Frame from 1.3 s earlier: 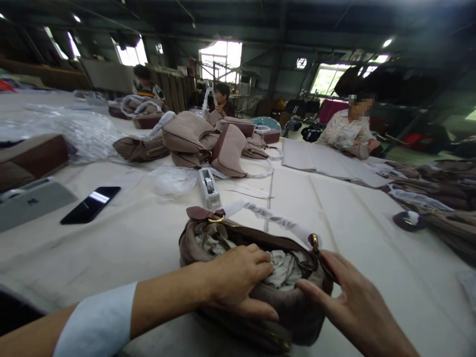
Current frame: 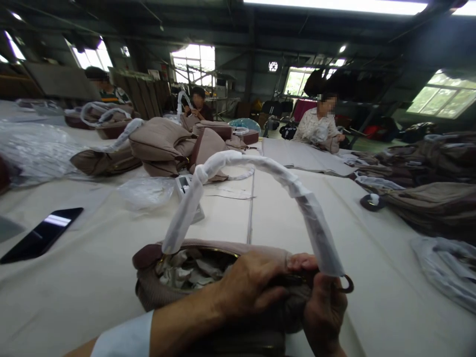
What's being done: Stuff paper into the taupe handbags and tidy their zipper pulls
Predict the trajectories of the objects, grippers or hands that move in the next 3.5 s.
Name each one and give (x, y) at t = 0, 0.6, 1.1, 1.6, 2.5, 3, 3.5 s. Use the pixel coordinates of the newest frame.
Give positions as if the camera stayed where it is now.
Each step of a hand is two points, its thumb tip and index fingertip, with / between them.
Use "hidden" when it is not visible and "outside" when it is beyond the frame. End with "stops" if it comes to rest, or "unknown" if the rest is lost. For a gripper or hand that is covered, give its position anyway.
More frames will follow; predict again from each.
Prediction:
taupe handbag with wrapped handle: (227, 302) (224, 294) (225, 298) (214, 304) (233, 281) (211, 276) (216, 283)
left hand: (289, 300)/(294, 279) (282, 263)/(289, 269) (308, 275)/(298, 282) (254, 268)/(256, 274) (169, 229)/(168, 233) (105, 238)/(110, 240) (139, 283)/(141, 252)
right hand: (318, 271)/(304, 270) (293, 266)/(293, 259) (309, 267)/(294, 252) (304, 257)/(290, 253) (298, 264)/(284, 260) unknown

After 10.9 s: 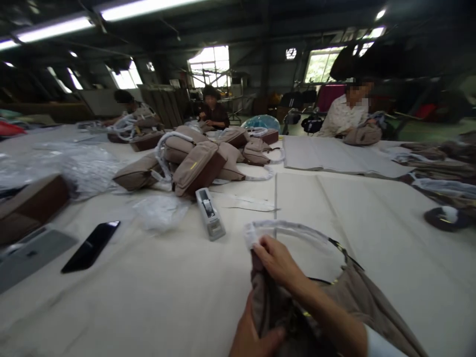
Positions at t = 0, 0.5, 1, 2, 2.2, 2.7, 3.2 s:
taupe handbag with wrapped handle: (327, 322) outside outside (153, 332) (164, 323) (168, 319) (168, 319)
coiled dark strap: hidden hidden (220, 284) (223, 268) stops
large sheet of white stuffing paper: (368, 243) (368, 243) (368, 243) (368, 243) (368, 243) (380, 283) (383, 286)
left hand: (276, 330)/(264, 283) (168, 292)/(178, 287) (192, 320)/(199, 311) (134, 345)/(151, 335) (168, 317)/(178, 312) (298, 335)/(294, 312) outside/(314, 348)
right hand: (258, 243)/(262, 255) outside/(213, 329) (228, 299)/(225, 302) (255, 267)/(251, 258) (302, 341)/(284, 306) (359, 324)/(349, 307) (362, 323)/(351, 305)

